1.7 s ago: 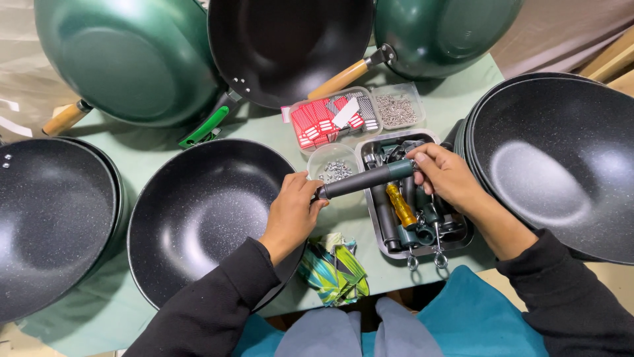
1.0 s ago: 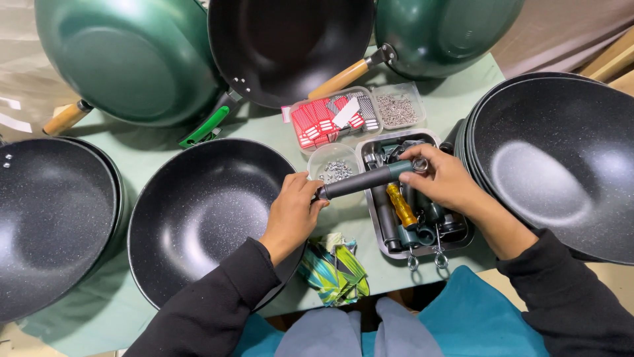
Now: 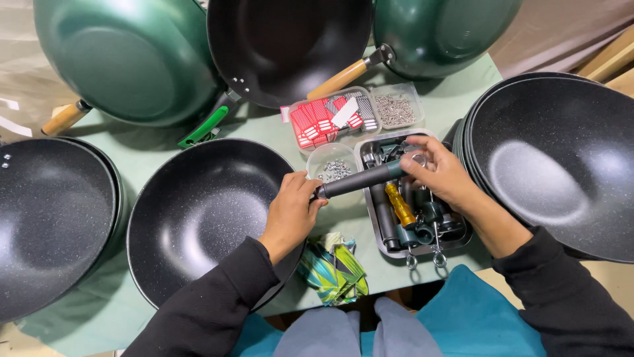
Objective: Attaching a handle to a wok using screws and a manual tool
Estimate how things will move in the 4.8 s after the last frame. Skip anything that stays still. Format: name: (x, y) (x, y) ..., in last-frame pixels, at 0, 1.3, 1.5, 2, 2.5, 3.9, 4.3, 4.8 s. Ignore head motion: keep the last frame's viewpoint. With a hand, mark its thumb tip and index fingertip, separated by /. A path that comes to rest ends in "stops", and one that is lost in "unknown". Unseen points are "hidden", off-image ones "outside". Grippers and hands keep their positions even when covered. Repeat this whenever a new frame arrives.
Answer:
right hand: (402, 163)/(409, 139) (401, 169)/(398, 149) (397, 170)/(395, 146) (397, 175)/(394, 151) (395, 171)/(392, 152) (415, 174)/(414, 161) (413, 167)/(417, 168) (414, 161)/(408, 159)

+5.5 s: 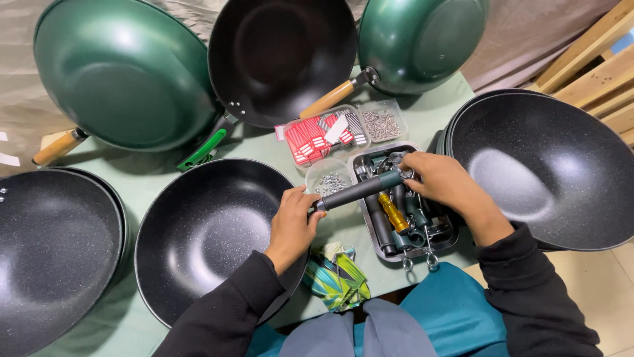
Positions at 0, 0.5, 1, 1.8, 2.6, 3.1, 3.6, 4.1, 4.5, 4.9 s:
right hand: (408, 184)/(407, 171) (407, 179)/(403, 171) (406, 170)/(396, 164) (403, 184)/(402, 172) (403, 168)/(399, 170) (403, 167)/(398, 167) (404, 181)/(398, 166) (403, 169)/(397, 167) (406, 177)/(399, 165) (402, 172)/(399, 169)

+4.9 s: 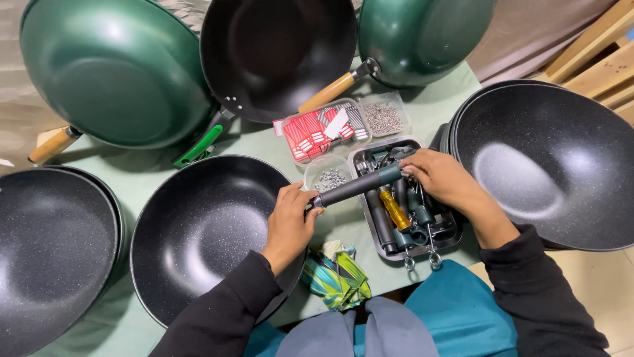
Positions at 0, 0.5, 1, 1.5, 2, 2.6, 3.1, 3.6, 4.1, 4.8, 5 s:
right hand: (404, 168)/(401, 164) (403, 163)/(408, 177) (391, 181)/(386, 156) (405, 162)/(400, 160) (387, 183)/(381, 158) (405, 168)/(397, 157) (402, 161)/(402, 173) (404, 169)/(399, 156) stops

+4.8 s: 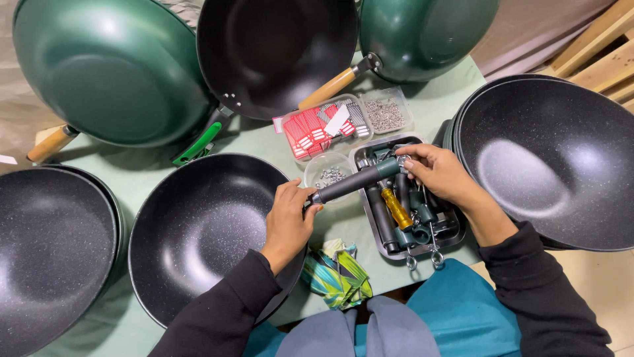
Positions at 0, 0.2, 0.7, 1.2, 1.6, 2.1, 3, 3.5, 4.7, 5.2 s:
left hand: (321, 206)/(314, 193) (321, 207)/(314, 193) (320, 206)/(313, 193) (319, 206)/(314, 192) (320, 207)/(314, 192) (319, 206)/(312, 191) (319, 208)/(316, 193) (353, 121)/(351, 120) (368, 115)/(370, 106) (365, 96)/(367, 85)
right hand: (407, 163)/(397, 149) (407, 165)/(397, 150) (391, 174)/(386, 154) (405, 155)/(397, 158) (404, 158)/(397, 158) (394, 160)/(390, 149) (391, 151)/(388, 145) (380, 91)/(378, 88) (383, 99)/(379, 104) (373, 83)/(371, 83)

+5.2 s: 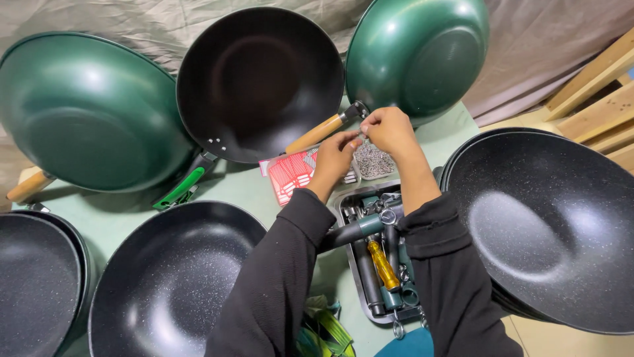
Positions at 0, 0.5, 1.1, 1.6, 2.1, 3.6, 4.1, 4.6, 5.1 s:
black-and-white striped tag with white back: (326, 168) (326, 168) (329, 161) (335, 155) (342, 183) (382, 263) (383, 250) hidden hidden
small metal ball chain: (361, 135) (326, 140) hidden hidden hidden (396, 244) (401, 234) stops
left hand: (357, 142)/(359, 131) (316, 145)/(317, 141) (331, 176)/(322, 164) (334, 172)/(328, 163) (350, 201)/(347, 195) (393, 267)/(397, 262) (402, 246)/(399, 241) (404, 240)/(400, 238) (405, 241)/(405, 240)
right hand: (364, 130)/(362, 130) (340, 139)/(332, 136) (335, 166)/(335, 161) (338, 148)/(339, 147) (356, 182)/(356, 184) (401, 234)/(412, 231) (409, 233)/(409, 230) (408, 229)/(407, 231) (407, 229)/(397, 223)

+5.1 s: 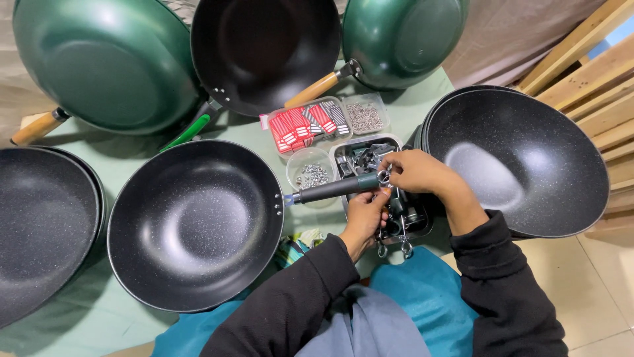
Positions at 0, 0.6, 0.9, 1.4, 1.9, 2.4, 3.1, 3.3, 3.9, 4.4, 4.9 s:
black-and-white striped tag with white back: hidden hidden (374, 200) hidden hidden hidden hidden hidden (362, 162) (366, 167) (369, 164)
small metal ball chain: (387, 183) (389, 188) (387, 187) (380, 168) (378, 163) (377, 160) (385, 167) (383, 174) (372, 168) (371, 159) (371, 153)
left hand: (390, 192)/(390, 193) (390, 198)/(389, 198) (387, 198)/(389, 199) (378, 186)/(376, 186) (371, 168)/(369, 166) (372, 168)/(371, 166) (373, 168)/(375, 167) (374, 167)/(376, 170) (371, 167)/(374, 154) (362, 151)/(371, 153) (363, 162)/(369, 145)
right hand: (392, 178)/(383, 175) (394, 180)/(383, 183) (394, 182)/(375, 168) (390, 186)/(382, 170) (384, 168)/(383, 163) (388, 156)/(379, 153) (396, 163)/(397, 167) (387, 180)/(391, 180) (373, 168)/(373, 169) (375, 161)/(374, 159) (379, 157)/(379, 156)

